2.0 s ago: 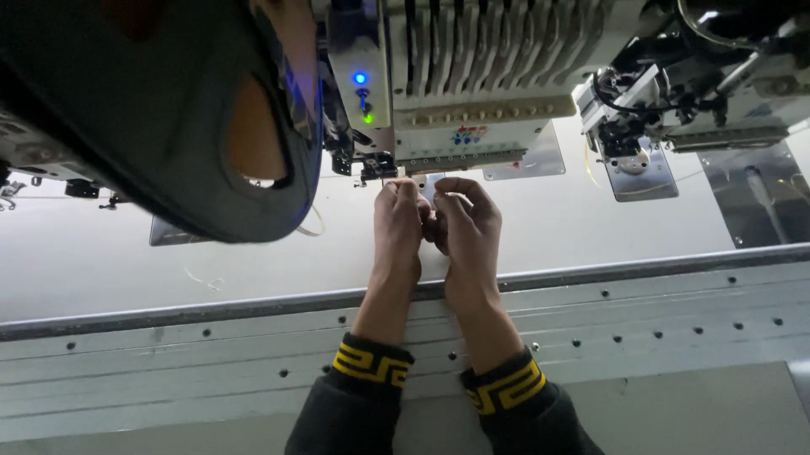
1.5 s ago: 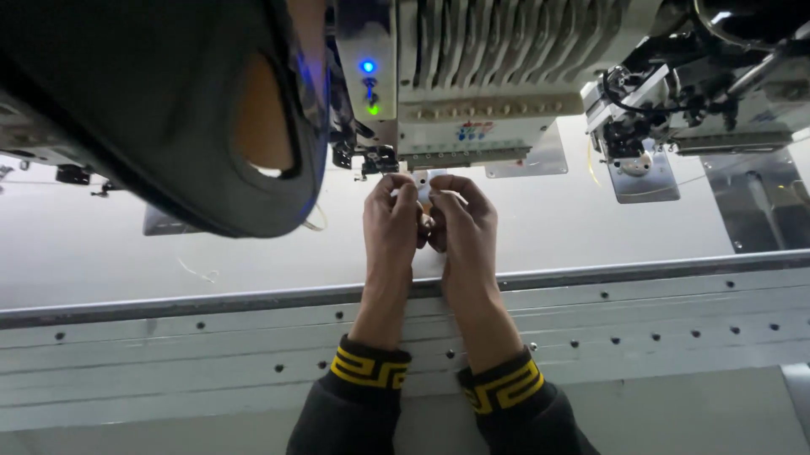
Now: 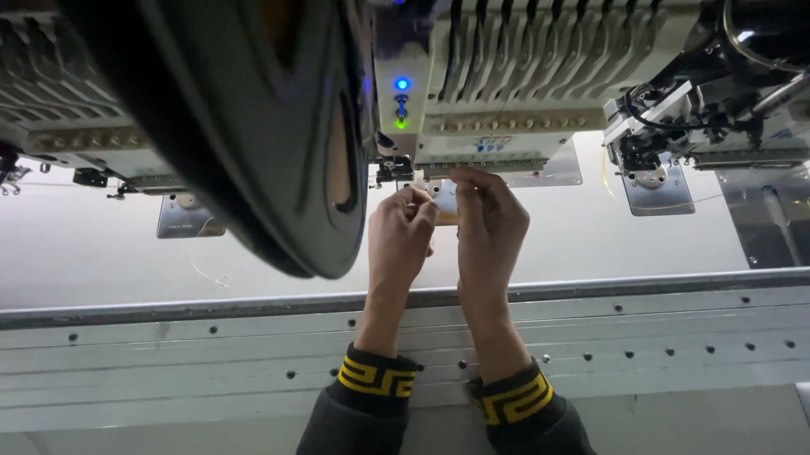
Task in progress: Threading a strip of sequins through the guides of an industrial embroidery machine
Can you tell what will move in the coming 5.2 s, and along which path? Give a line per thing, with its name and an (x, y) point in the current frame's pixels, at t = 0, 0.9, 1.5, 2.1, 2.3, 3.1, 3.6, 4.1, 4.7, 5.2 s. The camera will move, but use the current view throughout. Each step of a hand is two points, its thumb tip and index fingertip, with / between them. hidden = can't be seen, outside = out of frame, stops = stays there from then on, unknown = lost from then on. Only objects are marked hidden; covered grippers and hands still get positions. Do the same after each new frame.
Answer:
thin embroidery thread: (442, 192) (441, 176) (437, 180) (446, 186) (447, 195) (435, 181) (431, 180) (427, 185) (436, 185) (442, 182)
left hand: (431, 208)/(438, 214) (425, 190)/(433, 187) (420, 193)/(427, 192) (439, 198)/(444, 190) (442, 206)/(446, 200) (419, 192)/(425, 186) (411, 187)/(416, 181) (406, 197)/(410, 201) (419, 197)/(424, 200) (433, 193)/(434, 188)

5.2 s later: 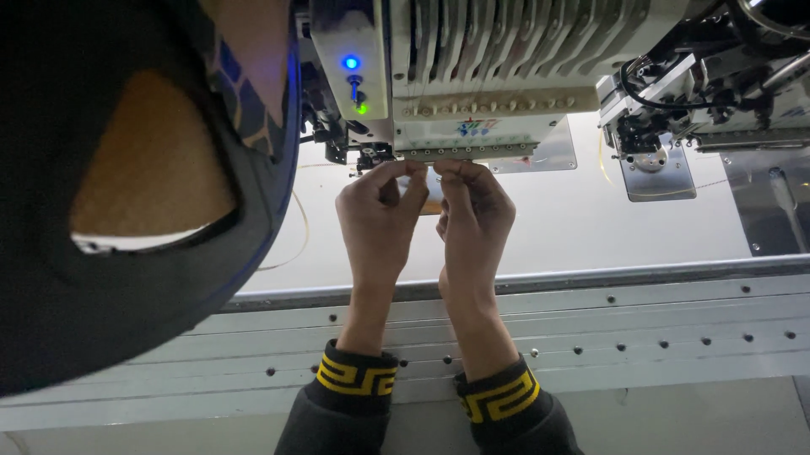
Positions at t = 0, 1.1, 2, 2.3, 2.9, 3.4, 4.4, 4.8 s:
thin embroidery thread: (429, 166) (420, 164) (416, 164) (419, 168) (447, 177) (525, 165) (527, 163) (521, 165)
left hand: (421, 177)/(421, 171) (404, 172)/(409, 167) (384, 173)/(385, 165) (395, 169)/(400, 161) (430, 185)/(437, 176) (492, 193)/(490, 181) (514, 167)/(517, 167) (511, 169)/(514, 169)
right hand: (445, 178)/(437, 170) (445, 176)/(436, 167) (450, 175)/(439, 166) (441, 180)/(430, 169) (470, 187)/(456, 181) (541, 173)/(526, 165) (551, 169)/(547, 155) (532, 163)/(538, 166)

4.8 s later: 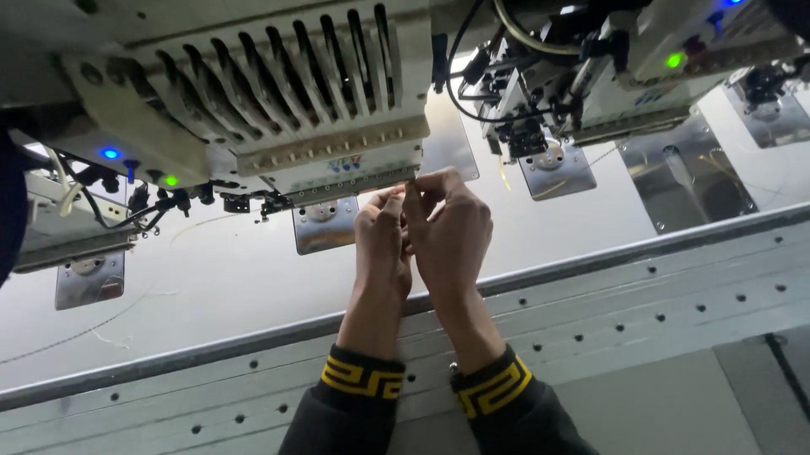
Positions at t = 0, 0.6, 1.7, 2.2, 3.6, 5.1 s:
thin embroidery thread: (406, 187) (405, 192) (400, 205) (403, 209) (396, 206) (382, 218)
left hand: (403, 192)/(408, 190) (400, 196)/(402, 190) (397, 193)/(401, 187) (396, 194)/(399, 188) (397, 190)/(399, 186) (375, 209)/(380, 194)
right hand: (409, 185)/(417, 187) (412, 193)/(412, 194) (395, 214)/(400, 221) (409, 220)/(422, 235) (401, 207)/(396, 210) (391, 211)/(383, 209)

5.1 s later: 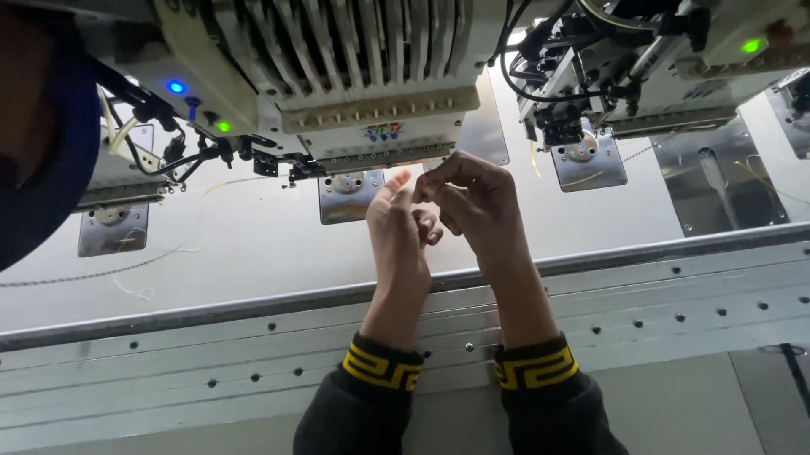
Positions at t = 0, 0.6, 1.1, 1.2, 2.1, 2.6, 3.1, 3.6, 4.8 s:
thin embroidery thread: (415, 196) (383, 203) (368, 204) (370, 204) (410, 208) (404, 197) (406, 201) (379, 207) (382, 212)
left hand: (407, 187)/(411, 173) (372, 214)/(389, 200) (376, 234)/(404, 236) (379, 235)/(404, 242) (415, 239)/(442, 243) (409, 237)/(430, 239) (412, 239)/(433, 252) (394, 239)/(416, 251) (403, 244)/(419, 256)
right hand: (429, 188)/(422, 185) (397, 201)/(385, 206) (376, 196)/(364, 193) (378, 195)/(365, 193) (407, 202)/(392, 196) (403, 177)/(385, 182) (413, 184)/(399, 186) (380, 193)/(370, 193) (382, 197)/(370, 205)

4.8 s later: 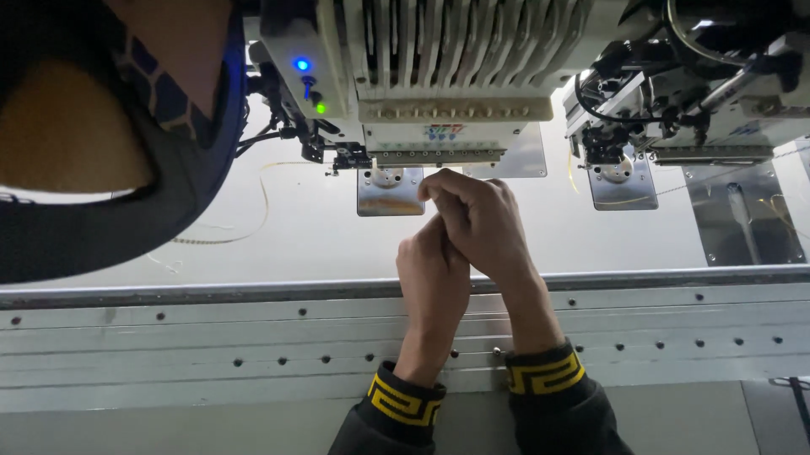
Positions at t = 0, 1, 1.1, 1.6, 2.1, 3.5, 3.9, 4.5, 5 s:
thin embroidery thread: (432, 203) (513, 178) (515, 179) (498, 171) (506, 192) (480, 200) (486, 194) (473, 201) (479, 197)
left hand: (447, 237)/(461, 251) (451, 189)/(449, 174) (465, 170)/(461, 163) (477, 172)/(488, 172) (504, 219)/(510, 223) (472, 211)/(469, 215) stops
right hand: (436, 189)/(422, 196) (525, 177)/(508, 168) (527, 180)/(512, 171) (526, 178)/(511, 168) (512, 174)/(509, 159) (499, 187)/(481, 189) (511, 168)/(489, 174) (485, 188)/(470, 195) (498, 176)/(479, 181)

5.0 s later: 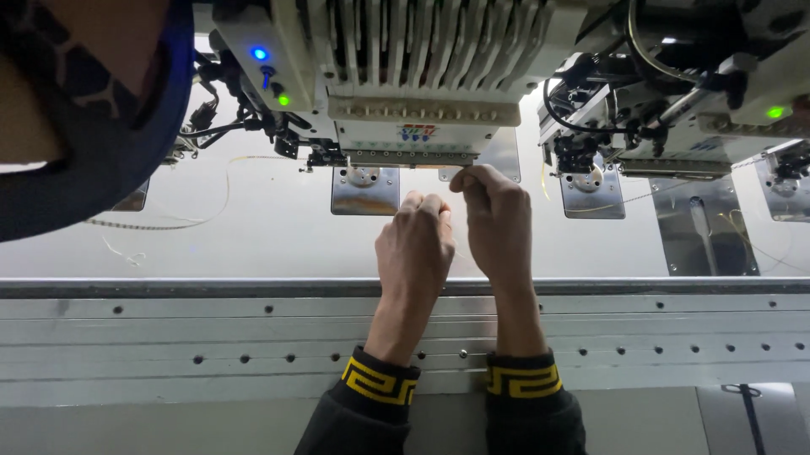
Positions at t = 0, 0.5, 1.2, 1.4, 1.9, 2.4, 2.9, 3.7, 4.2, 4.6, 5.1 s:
thin embroidery thread: (452, 198) (446, 200) (456, 202) (445, 201) (458, 193) (459, 195) (455, 244) (472, 216) (489, 220) (480, 227) (496, 216)
left hand: (443, 216)/(444, 219) (444, 218)/(445, 221) (444, 215)/(448, 222) (445, 218)/(447, 223) (442, 215)/(447, 221) (443, 208)/(451, 211) (427, 213)/(439, 203) (453, 176)/(464, 181) (471, 220)/(480, 227) (501, 265)/(503, 277) (496, 259)/(496, 269)
right hand: (470, 179)/(452, 182) (459, 184)/(440, 190) (475, 183)/(456, 190) (454, 185)/(438, 194) (480, 177)/(465, 173) (485, 180)/(469, 181) (484, 227)/(467, 214) (480, 227)/(471, 207) (501, 204)/(483, 188) (462, 202)/(449, 197) (493, 169)/(483, 170)

